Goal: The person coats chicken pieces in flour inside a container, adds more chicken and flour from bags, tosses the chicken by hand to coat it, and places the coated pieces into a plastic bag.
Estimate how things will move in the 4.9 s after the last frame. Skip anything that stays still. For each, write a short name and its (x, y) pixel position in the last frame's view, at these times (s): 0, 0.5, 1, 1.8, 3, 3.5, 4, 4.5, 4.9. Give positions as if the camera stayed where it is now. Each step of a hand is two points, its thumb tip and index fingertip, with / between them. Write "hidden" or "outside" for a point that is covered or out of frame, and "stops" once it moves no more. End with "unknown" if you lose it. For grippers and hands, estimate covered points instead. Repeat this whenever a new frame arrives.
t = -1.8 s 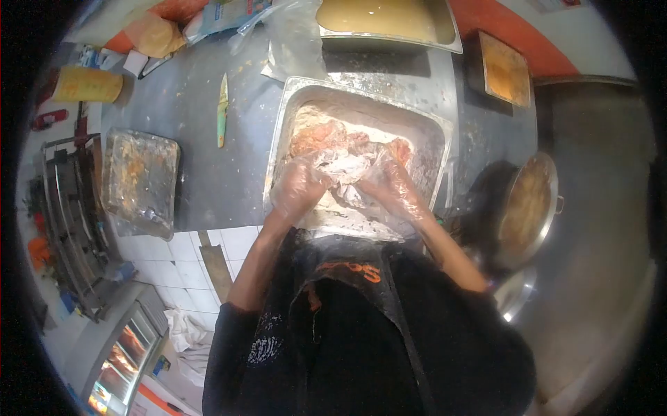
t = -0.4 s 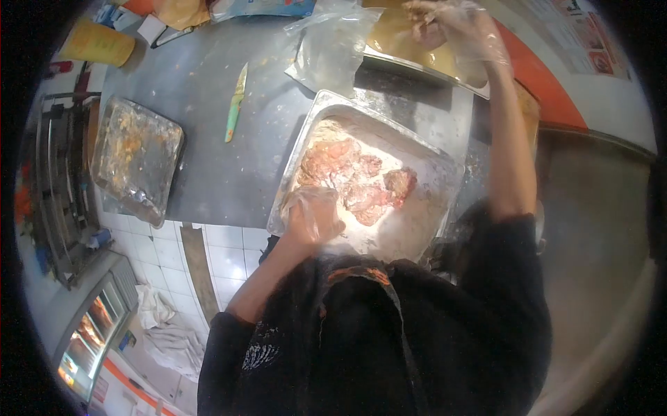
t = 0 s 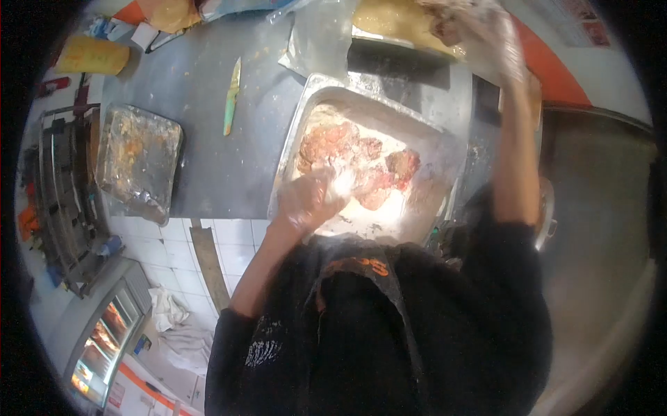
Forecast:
flour-coated chicken piece: (339, 183) (294, 139) (284, 145) (269, 146) stops
batter-dipped chicken piece: (446, 27) (387, 210) stops
left hand: (344, 197)/(328, 178) (299, 158)/(294, 142) (287, 159)/(278, 144) (268, 158)/(264, 145) (267, 167)/(253, 150) (278, 171)/(272, 149) (271, 160)/(268, 145) (267, 160)/(260, 145) (264, 163)/(257, 149)
right hand: (444, 14)/(439, 13) (420, 186)/(413, 181) (336, 206)/(336, 201) (337, 163)/(348, 144) (352, 148)/(346, 152) (343, 203)/(349, 193) (381, 193)/(386, 185) (411, 163)/(417, 160) (405, 187)/(411, 180)

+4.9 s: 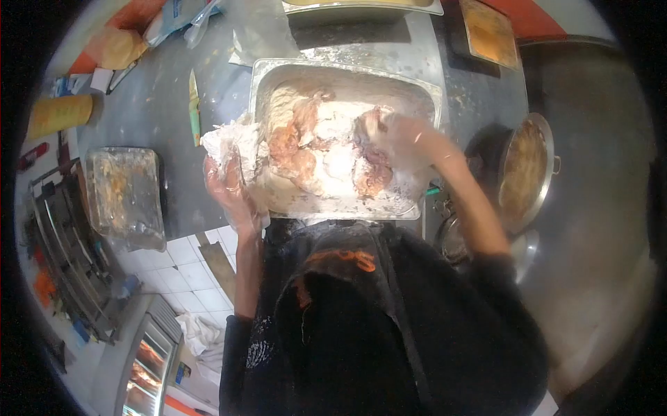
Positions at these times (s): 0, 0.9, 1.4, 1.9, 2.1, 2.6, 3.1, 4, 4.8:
flour-coated chicken piece: (230, 142) (232, 140) (229, 143) (232, 142) (232, 142) (229, 140) (230, 143) (255, 108) outside
left hand: (232, 161)/(223, 149) (237, 158)/(227, 143) (240, 161)/(230, 145) (248, 167)/(239, 150) (250, 170)/(238, 152) (238, 159)/(228, 141) (232, 153)/(228, 139) (257, 137)/(241, 113) (249, 90)/(225, 72)
right hand: (384, 149)/(389, 139) (354, 169)/(344, 157) (400, 146)/(393, 145) (377, 136)/(378, 123) (341, 146)/(344, 133) (361, 164)/(358, 145) (377, 161)/(392, 155) (378, 69)/(373, 56) outside

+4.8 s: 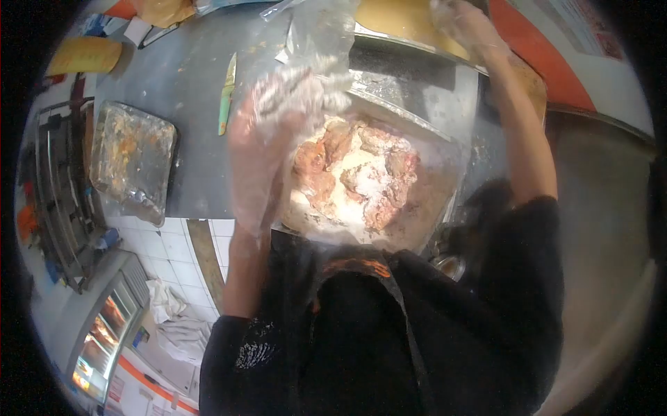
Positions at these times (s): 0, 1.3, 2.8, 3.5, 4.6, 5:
clear plastic flour bag: (321, 36) (313, 28) (452, 198) (460, 208) (439, 166) (432, 268)
left hand: (308, 119)/(285, 86) (231, 226)/(215, 206) (403, 285)/(439, 263) (400, 341)/(424, 325) (327, 224)/(317, 190) (189, 288)/(169, 247)
right hand: (444, 14)/(444, 15) (306, 5)/(312, 6) (475, 296)/(504, 269) (503, 315)/(525, 253) (511, 284)/(535, 238) (438, 390)/(450, 392)

